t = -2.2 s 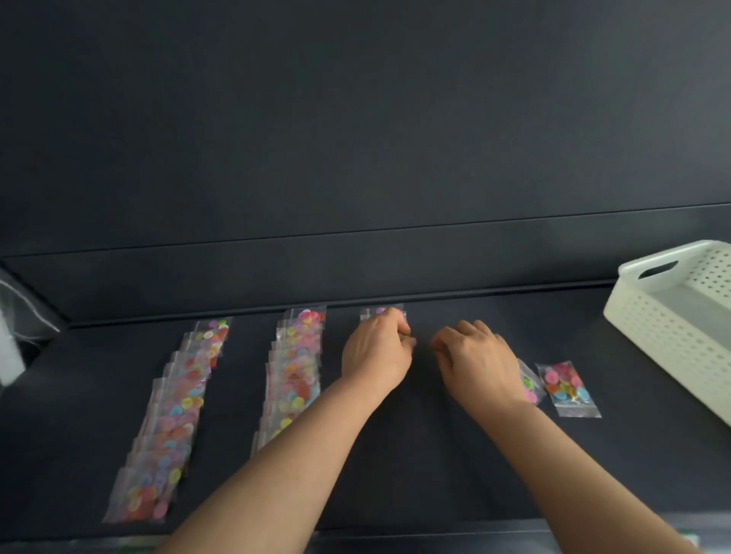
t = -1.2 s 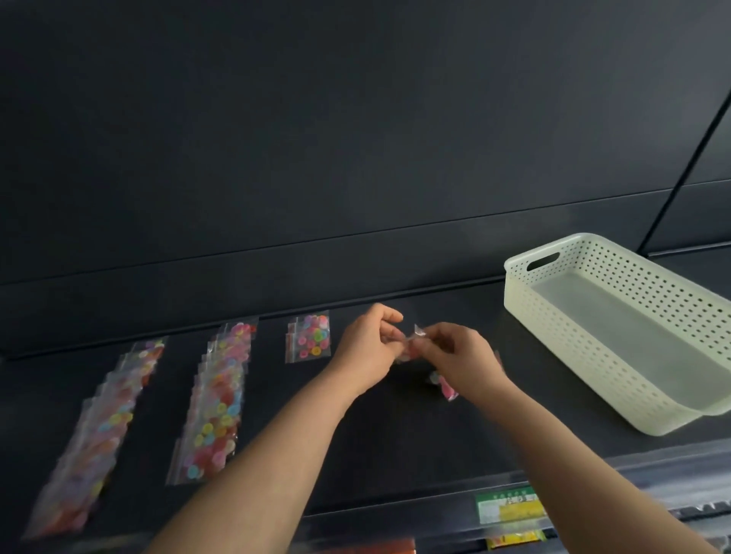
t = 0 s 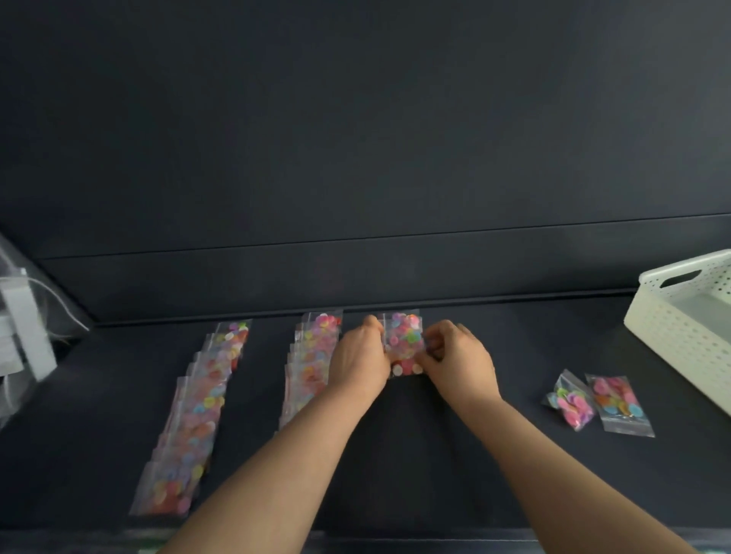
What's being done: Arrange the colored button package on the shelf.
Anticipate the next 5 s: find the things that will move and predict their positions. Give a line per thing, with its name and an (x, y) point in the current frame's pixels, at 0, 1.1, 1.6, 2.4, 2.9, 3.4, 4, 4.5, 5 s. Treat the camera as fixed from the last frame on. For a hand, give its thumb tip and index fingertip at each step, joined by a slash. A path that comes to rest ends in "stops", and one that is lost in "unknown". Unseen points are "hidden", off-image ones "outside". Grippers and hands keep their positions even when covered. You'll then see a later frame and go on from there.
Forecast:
clear bag of colored buttons: (404, 363) (422, 364) (422, 364) (422, 364) hidden hidden hidden hidden hidden
clear bag of colored buttons: (572, 402) (574, 399) (559, 361) (425, 382) (408, 366) stops
clear bag of colored buttons: (618, 403) (618, 403) (618, 403) (618, 403) (618, 403) (607, 384) (593, 389) (487, 421) (421, 402)
left hand: (388, 347)/(378, 329) (572, 390)/(556, 377) (553, 343)/(547, 339) (407, 377)/(402, 380) (388, 368)/(396, 363) (555, 390)/(548, 379) (587, 378)/(567, 353) (449, 397)/(447, 386) (395, 371)/(390, 353)
right hand: (423, 351)/(424, 337) (613, 378)/(592, 366) (566, 371)/(562, 369) (433, 387)/(450, 381) (423, 366)/(428, 362) (614, 389)/(600, 367) (584, 383)/(576, 371) (474, 391)/(479, 405) (434, 380)/(444, 359)

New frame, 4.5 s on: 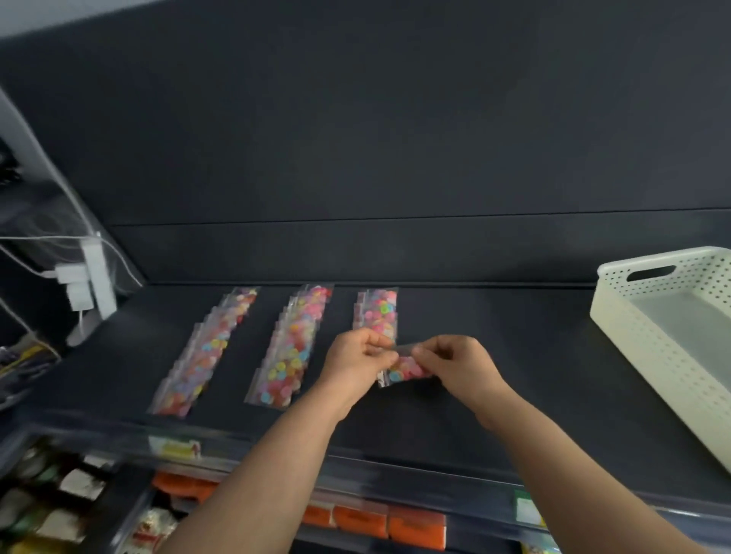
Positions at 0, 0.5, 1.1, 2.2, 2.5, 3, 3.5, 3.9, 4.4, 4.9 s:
clear bag of colored buttons: (405, 367) (364, 352) (338, 351) (338, 351) hidden hidden hidden hidden hidden hidden
clear bag of colored buttons: (272, 391) (272, 391) (272, 391) (354, 376) (366, 370) (355, 368) stops
clear bag of colored buttons: (172, 401) (172, 401) (172, 401) (172, 401) (172, 401) (172, 401) (172, 401) (176, 401) (227, 384) (278, 395)
left hand: (395, 355)/(394, 346) (359, 333)/(358, 318) (257, 343)/(257, 331) (339, 368)/(338, 357) (357, 363)/(350, 346) (329, 352)/(322, 335) (168, 390)/(146, 361) (167, 392)/(161, 371) (213, 366)/(213, 366) (266, 371)/(251, 344)
right hand: (413, 350)/(413, 360) (389, 343)/(402, 327) (291, 365)/(300, 358) (358, 371)/(385, 354) (374, 364)/(397, 333) (350, 353)/(365, 322) (201, 401)/(212, 376) (171, 405)/(196, 380) (229, 382)/(247, 373) (290, 384)/(306, 358)

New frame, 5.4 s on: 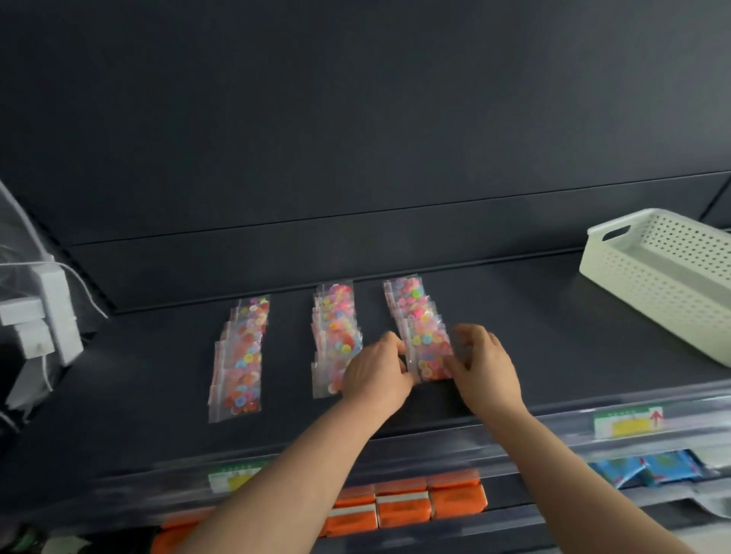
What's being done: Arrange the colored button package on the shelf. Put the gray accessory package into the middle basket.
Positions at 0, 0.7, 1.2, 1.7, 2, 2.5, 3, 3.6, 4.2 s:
empty cream perforated basket: (668, 278) (668, 278) (668, 278) (668, 278) (668, 278) (668, 278) (668, 278) outside outside
left hand: (418, 369)/(404, 348) (355, 364)/(350, 345) (252, 387)/(246, 355) (223, 394)/(231, 361) (296, 373)/(305, 363) (589, 374)/(583, 364) outside/(706, 333) outside outside
right hand: (445, 351)/(454, 327) (393, 365)/(382, 346) (309, 391)/(294, 374) (262, 403)/(252, 383) (369, 381)/(356, 374) (694, 356)/(662, 347) outside outside outside

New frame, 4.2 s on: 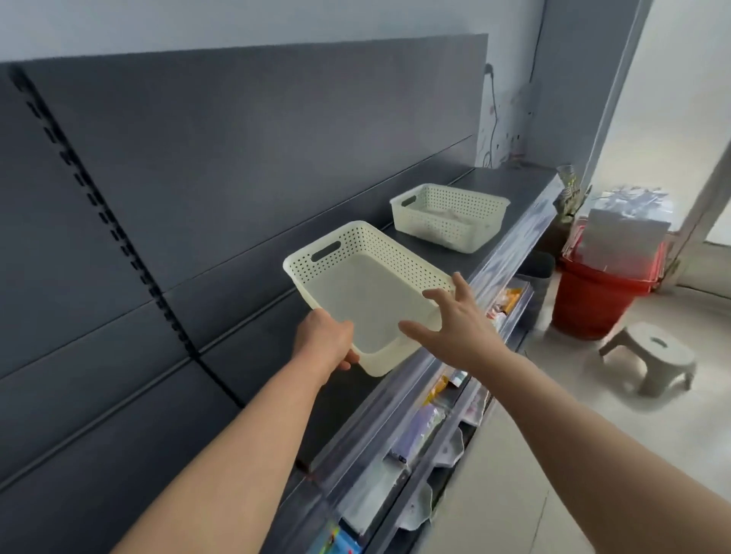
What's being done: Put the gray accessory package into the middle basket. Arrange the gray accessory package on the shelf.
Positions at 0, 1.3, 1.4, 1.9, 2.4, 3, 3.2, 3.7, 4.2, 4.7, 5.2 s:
empty cream perforated basket: (368, 294) (399, 240) stops
cream perforated basket with gray packages: (449, 216) (449, 216) (449, 216) (459, 218) (462, 199) (379, 210) (327, 284) (214, 450) (179, 451) (165, 461) (160, 462)
left hand: (341, 328)/(345, 323) (452, 203)/(443, 203) (452, 202)/(439, 200) (455, 211)/(430, 200) (451, 197)/(442, 193) (376, 225)/(367, 211) (316, 308)/(304, 288) (163, 543)/(144, 496) (104, 543)/(56, 497) outside/(51, 497) outside
right hand: (398, 323)/(423, 290) (482, 207)/(487, 218) (486, 206)/(493, 218) (503, 200)/(506, 186) (509, 182)/(510, 165) (443, 187)/(437, 158) (396, 256)/(386, 224) (282, 417)/(280, 369) (236, 422)/(249, 382) (200, 437)/(185, 391) (145, 480)/(119, 457)

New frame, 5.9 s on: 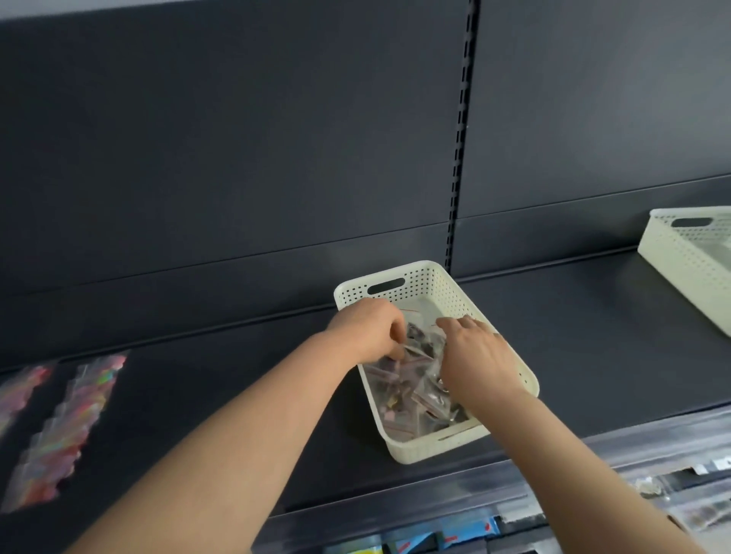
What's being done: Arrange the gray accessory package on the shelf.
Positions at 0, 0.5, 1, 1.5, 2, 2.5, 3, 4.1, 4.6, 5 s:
small clear bag of gray accessories: hidden (286, 344) (219, 376) (222, 370) (233, 365) (232, 369) (226, 344) (233, 339) stops
bunch of clear bags of gray accessories: hidden hidden hidden hidden hidden hidden hidden hidden (416, 310) (286, 332)
left hand: (405, 351)/(407, 338) (266, 309)/(269, 296) (218, 368)/(221, 363) (211, 371)/(215, 370) (215, 362)/(223, 363) (216, 365)/(222, 367) (220, 339)/(209, 327) (391, 385)/(421, 335) (420, 323)/(428, 311) (302, 341)/(308, 330)
right hand: (456, 349)/(438, 316) (292, 338)/(297, 323) (221, 378)/(227, 361) (237, 355)/(231, 361) (248, 352)/(241, 356) (238, 369)/(249, 354) (239, 343)/(239, 339) (452, 341)/(437, 329) (497, 350)/(470, 317) (352, 334)/(339, 321)

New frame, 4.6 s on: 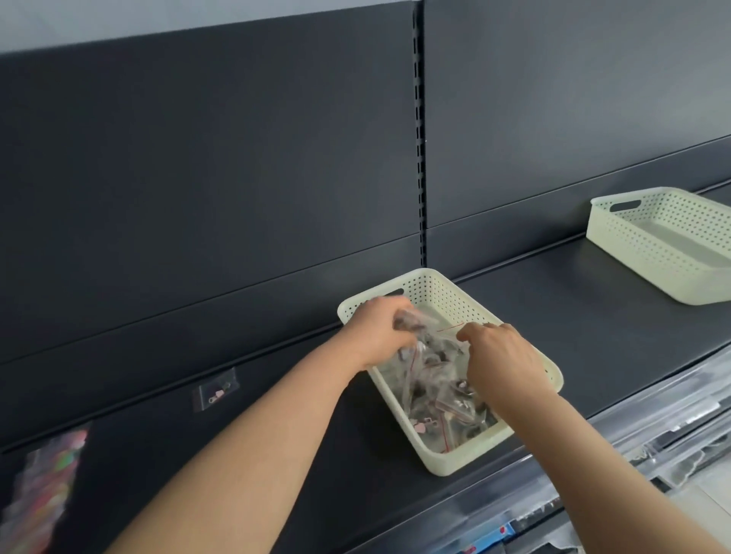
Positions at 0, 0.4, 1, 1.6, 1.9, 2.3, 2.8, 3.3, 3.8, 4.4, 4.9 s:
bunch of clear bags of gray accessories: (413, 324) (279, 371) (286, 422) stops
small clear bag of gray accessories: hidden hidden (282, 387) (244, 380) (214, 396) (197, 423) (189, 402) (197, 401) (197, 401) (197, 401) hidden
small clear bag of gray accessories: hidden hidden hidden hidden hidden (348, 378) (348, 378) (348, 378) (348, 378) (286, 357) (246, 397)
left hand: (412, 336)/(417, 322) (292, 376)/(297, 364) (280, 372)/(272, 366) (250, 382)/(249, 378) (208, 389)/(215, 391) (191, 432)/(195, 438) (200, 410)/(180, 405) (211, 402)/(210, 392) (335, 366)/(341, 350) (282, 363)/(284, 368) (228, 391)/(232, 390)
right hand: (492, 350)/(458, 322) (347, 359)/(331, 348) (303, 409)/(303, 388) (257, 396)/(256, 386) (248, 389)/(238, 395) (222, 416)/(237, 389) (222, 394)/(224, 382) (255, 392)/(249, 379) (341, 415)/(338, 400) (285, 383)/(289, 364) (261, 403)/(248, 393)

